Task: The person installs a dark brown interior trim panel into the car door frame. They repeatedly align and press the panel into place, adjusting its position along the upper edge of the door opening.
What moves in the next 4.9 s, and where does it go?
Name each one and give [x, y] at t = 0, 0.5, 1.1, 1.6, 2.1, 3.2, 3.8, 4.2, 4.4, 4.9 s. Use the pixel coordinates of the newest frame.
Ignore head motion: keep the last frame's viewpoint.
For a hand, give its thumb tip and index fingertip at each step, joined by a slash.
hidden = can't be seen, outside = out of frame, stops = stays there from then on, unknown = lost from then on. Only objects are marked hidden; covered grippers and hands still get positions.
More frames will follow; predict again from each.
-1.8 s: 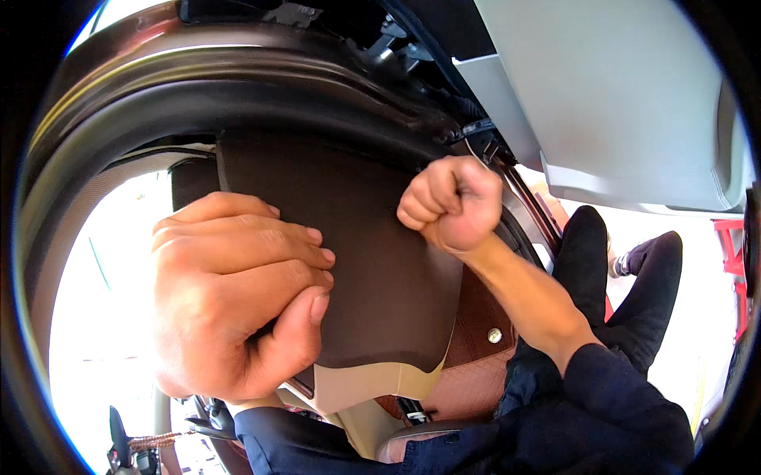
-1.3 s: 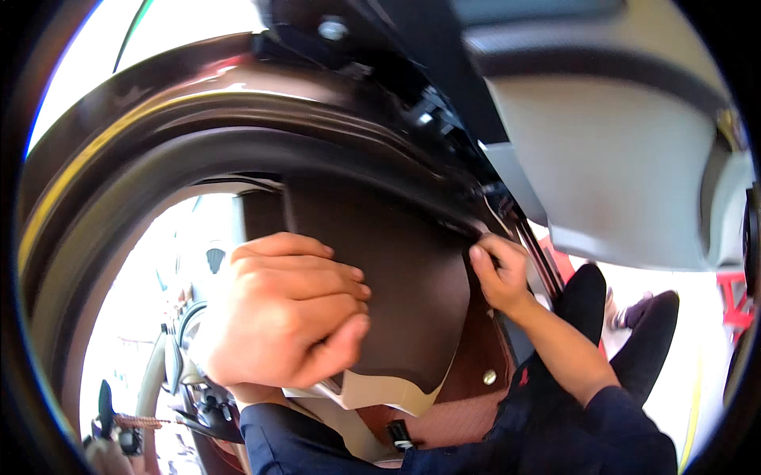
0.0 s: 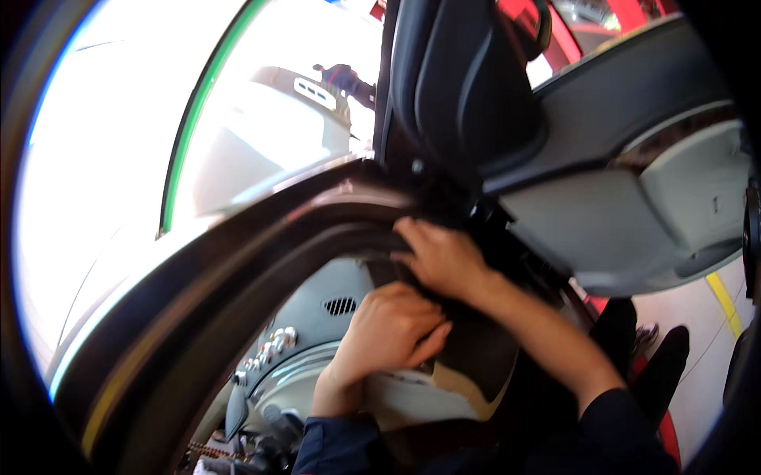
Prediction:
dark brown trim panel: [470, 338] [450, 356] [452, 355] [448, 323] [443, 324] [436, 317] stops
black rubber door seal: [363, 240] [337, 234] [338, 230] [358, 236] [358, 230] [364, 234] [362, 234] [362, 235] [360, 238] [366, 242]
left hand: [438, 327]/[433, 325] [435, 332]/[426, 330] [438, 328]/[423, 330] [430, 337]/[423, 331] [431, 341]/[421, 333] [439, 340]/[417, 338] [433, 348]/[421, 334] stops
right hand: [395, 257]/[398, 230] [385, 252]/[381, 229] [406, 253]/[399, 232] [442, 263]/[433, 241] [439, 275]/[437, 243] [428, 268]/[432, 240] [409, 266]/[406, 243] [408, 264]/[411, 241] [408, 267]/[411, 242] [456, 286]/[459, 263]

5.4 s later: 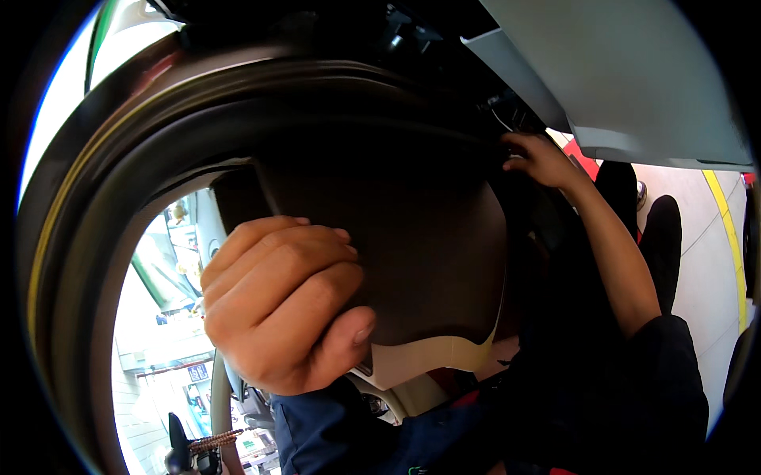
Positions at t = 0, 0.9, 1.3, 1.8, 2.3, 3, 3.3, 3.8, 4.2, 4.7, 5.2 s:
dark brown trim panel: [404, 243] [404, 216] [396, 217] [392, 211] [413, 237] [410, 247] [330, 197] [321, 195] [326, 190] [352, 196] [457, 323]
black rubber door seal: [262, 131] [262, 133] [255, 149] [261, 143] [267, 129] [246, 122] [240, 121] [205, 125] [211, 128] [222, 132] [182, 142]
left hand: [384, 309]/[347, 269] [395, 308]/[350, 272] [380, 306]/[351, 283] [390, 304]/[360, 274] [393, 302]/[353, 267] [394, 274]/[372, 262] [444, 267]/[397, 271] [438, 274]/[391, 275] [463, 265]/[404, 294] [458, 256]/[403, 269] [425, 241]/[394, 263]
right hand: [506, 166]/[499, 138] [482, 153]/[472, 138] [477, 157]/[474, 147] [475, 158]/[477, 158] [447, 160]/[459, 145] [356, 145]/[372, 128] [374, 133]/[382, 136] [311, 111]/[309, 99] [314, 97]/[314, 72] [303, 123]/[316, 124] [232, 150]/[243, 112]

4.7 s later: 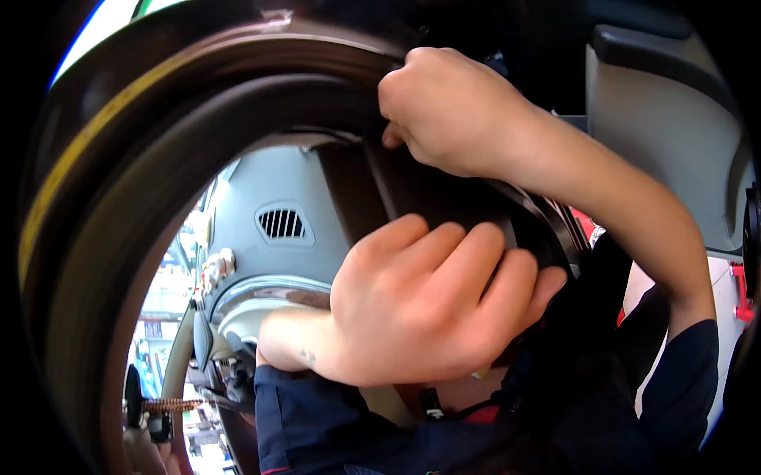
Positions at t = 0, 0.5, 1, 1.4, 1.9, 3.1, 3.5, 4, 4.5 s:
dark brown trim panel: [452, 202] [506, 321] [394, 182] [381, 189] [411, 190] [398, 193] [399, 193] [398, 194] [419, 193]
black rubber door seal: [321, 101] [287, 89] [277, 54] [265, 63] [284, 61] [278, 67] [278, 56] [273, 61] [289, 55]
left hand: [519, 269]/[482, 269] [506, 251]/[477, 262] [524, 263]/[491, 268] [534, 271]/[484, 283] [517, 284]/[483, 287] [521, 301]/[484, 296] [533, 304]/[478, 307] [528, 300]/[483, 303] [539, 305]/[482, 311]
right hand: [402, 125]/[411, 130] [333, 121]/[356, 92] [352, 92]/[345, 58] [370, 101]/[418, 64] [353, 94]/[352, 60] [400, 67]/[359, 39] [407, 85]/[359, 31] [387, 90]/[384, 43] [390, 106]/[375, 56]

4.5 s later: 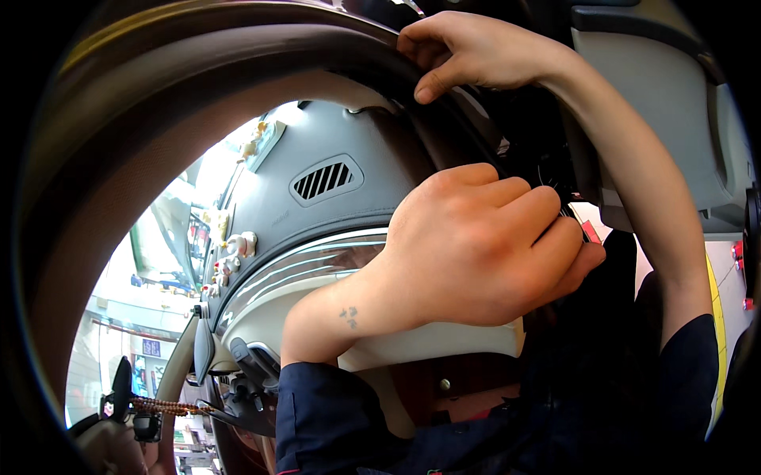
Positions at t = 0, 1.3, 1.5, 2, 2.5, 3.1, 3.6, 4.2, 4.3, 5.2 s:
dark brown trim panel: [458, 142] [484, 167] [482, 169] [501, 182] [469, 178] [483, 213] [479, 226] [493, 244] [490, 226] [484, 227]
black rubber door seal: [333, 50] [340, 83] [320, 89] [356, 68] [356, 62] [362, 62] [365, 64] [365, 64] [365, 64] [341, 67]
left hand: [572, 244]/[523, 249] [585, 269]/[546, 267] [571, 259]/[541, 254] [546, 278]/[521, 262] [554, 291]/[517, 293] [573, 329]/[536, 315] [556, 343]/[539, 326] [575, 351]/[542, 329] [575, 348]/[542, 328] [568, 345]/[538, 319]
right hand: [422, 95]/[407, 56] [377, 97]/[402, 74] [367, 101]/[389, 79] [398, 103]/[422, 82] [442, 82]/[443, 57] [483, 151]/[471, 125] [474, 145]/[456, 101] [470, 180]/[432, 150] [461, 142]/[412, 119] [406, 126]/[399, 130]

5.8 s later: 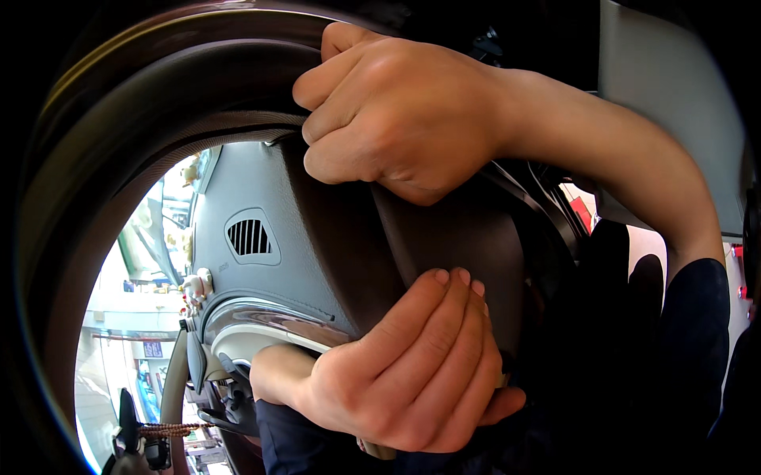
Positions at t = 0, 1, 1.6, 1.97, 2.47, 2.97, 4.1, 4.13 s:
dark brown trim panel: [464, 243] [481, 268] [481, 268] [481, 268] [485, 266] [481, 234] [490, 219] [489, 228]
black rubber door seal: [268, 74] [291, 60] [244, 93] [247, 78] [267, 96] [298, 110] [316, 111] [311, 114]
left hand: [528, 385]/[463, 309] [381, 221]/[343, 169] [378, 135]/[323, 88] [336, 113]/[306, 130] [334, 216]/[357, 172] [347, 238]/[385, 179] [379, 243]/[410, 194] [371, 251]/[410, 194]
right hand: [364, 155]/[380, 165] [433, 147]/[425, 80] [389, 118]/[385, 89] [396, 107]/[384, 91] [382, 116]/[385, 97] [390, 108]/[396, 108] [410, 111]/[408, 106] [409, 111]/[407, 107]

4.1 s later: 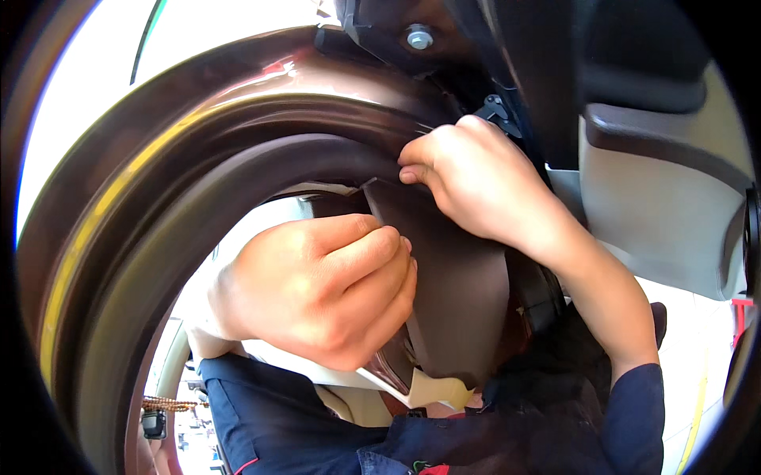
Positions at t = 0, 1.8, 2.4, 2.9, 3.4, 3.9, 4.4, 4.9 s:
dark brown trim panel: [455, 291] [492, 360] [478, 373] [442, 323] [441, 303] [431, 292] [423, 308] [421, 288]
black rubber door seal: [327, 157] [330, 128] [330, 128] [330, 128] [330, 148] [319, 145] [337, 130] [316, 145]
left hand: [360, 298]/[393, 264] [365, 306]/[370, 235] [318, 227]/[345, 207] [358, 213]/[378, 205] [351, 284]/[375, 237] [359, 292]/[381, 252] [363, 287]/[385, 238] [368, 323]/[385, 250]

